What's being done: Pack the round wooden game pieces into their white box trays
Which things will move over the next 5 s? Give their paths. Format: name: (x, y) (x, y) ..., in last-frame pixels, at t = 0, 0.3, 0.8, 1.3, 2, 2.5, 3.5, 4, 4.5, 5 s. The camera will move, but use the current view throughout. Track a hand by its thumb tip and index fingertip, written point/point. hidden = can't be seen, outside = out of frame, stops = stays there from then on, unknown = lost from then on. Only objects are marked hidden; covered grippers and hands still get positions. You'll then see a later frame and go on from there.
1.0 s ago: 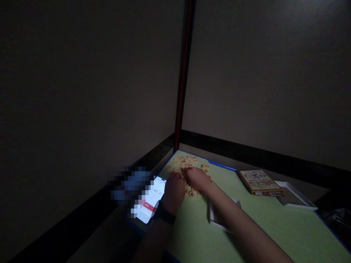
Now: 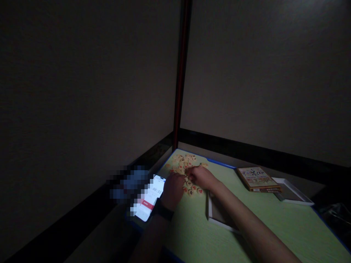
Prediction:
left hand: (180, 182)/(186, 179) (180, 183)/(185, 180) (180, 184)/(185, 181) (199, 185)/(201, 187) (207, 191)/(206, 189) (207, 192)/(206, 189) (182, 175)/(181, 171) (184, 176)/(183, 172) stops

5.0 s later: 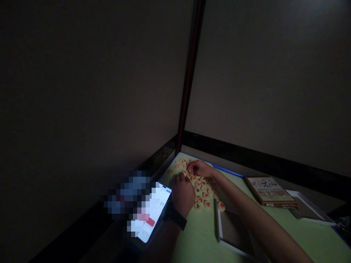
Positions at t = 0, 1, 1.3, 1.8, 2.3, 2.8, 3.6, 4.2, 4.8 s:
left hand: (189, 185)/(188, 183) (194, 178)/(197, 176) (195, 182)/(197, 177) (195, 188)/(194, 184) (205, 197)/(204, 198) (212, 206)/(210, 206) stops
right hand: (191, 174)/(189, 173) (200, 168)/(199, 173) (199, 173)/(199, 171) (203, 172)/(201, 171) (189, 165)/(183, 162) (189, 162)/(185, 164) (183, 167)/(178, 169) (186, 165)/(179, 167) (187, 167)/(183, 169)

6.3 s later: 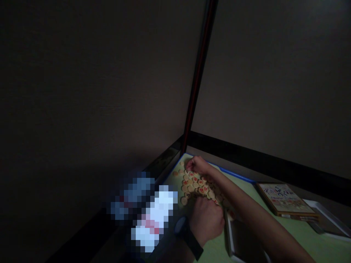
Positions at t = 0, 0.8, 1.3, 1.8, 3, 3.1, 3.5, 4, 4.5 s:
round wooden game piece: hidden hidden hidden hidden hidden hidden (199, 176) (201, 181) (191, 183)
left hand: (222, 217)/(216, 216) (221, 217)/(216, 216) (221, 217)/(217, 217) (189, 186)/(189, 191) (187, 185)/(190, 189) (184, 183)/(186, 186) (180, 182)/(184, 184) (184, 191)/(185, 191) (186, 198)/(184, 198)
right hand: (192, 168)/(186, 171) (190, 175)/(185, 178) (192, 175)/(184, 177) (195, 181)/(191, 184) (193, 192)/(189, 193) (193, 193)/(187, 192) (197, 182)/(193, 178) (201, 187)/(201, 181) (194, 192)/(191, 191)

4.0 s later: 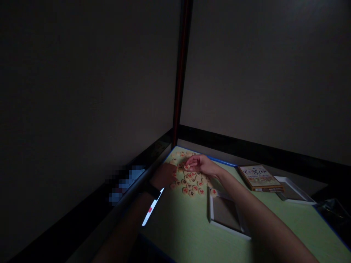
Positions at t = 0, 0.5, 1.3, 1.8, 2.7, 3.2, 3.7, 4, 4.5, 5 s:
round wooden game piece: (187, 166) (180, 170) hidden hidden hidden hidden hidden hidden hidden hidden
left hand: (174, 177)/(175, 177) (175, 182)/(174, 183) (183, 187)/(184, 181) (180, 197)/(183, 191) (178, 186)/(179, 184) (169, 161)/(169, 164) unknown
right hand: (186, 171)/(187, 167) (182, 177)/(180, 177) (185, 174)/(181, 172) (184, 171)/(178, 169) (187, 175)/(183, 174) (205, 163)/(204, 167) (207, 165)/(205, 168) stops

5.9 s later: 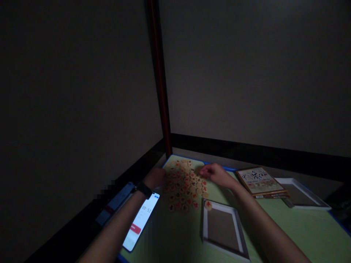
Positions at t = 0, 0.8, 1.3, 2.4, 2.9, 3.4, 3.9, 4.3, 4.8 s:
left hand: (166, 179)/(164, 180) (164, 179)/(167, 178) (162, 180)/(164, 181) (175, 179)/(180, 179) unknown

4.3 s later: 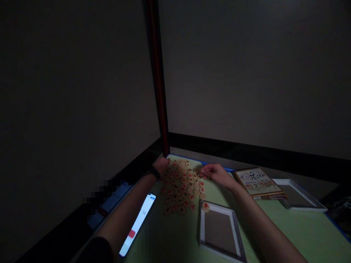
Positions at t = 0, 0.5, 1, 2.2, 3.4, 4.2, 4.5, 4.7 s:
round wooden game piece with red character: hidden hidden hidden (170, 159) (196, 180) (206, 206) stops
round wooden game piece with red character: (202, 173) (202, 174) (202, 173) (202, 174) (203, 174) (215, 213) (213, 211) (212, 210)
left hand: (166, 165)/(168, 166) (165, 165)/(168, 166) (164, 166)/(166, 169) (167, 161)/(171, 161) (199, 184)/(198, 173) (208, 214)/(211, 208) (205, 210)/(213, 210) (204, 209)/(213, 208)
right hand: (198, 170)/(199, 175) (198, 171)/(200, 176) (199, 171)/(200, 176) (199, 172)/(201, 176) (200, 174)/(201, 175) (217, 213)/(217, 217) (219, 214)/(215, 216) (218, 213)/(213, 215)

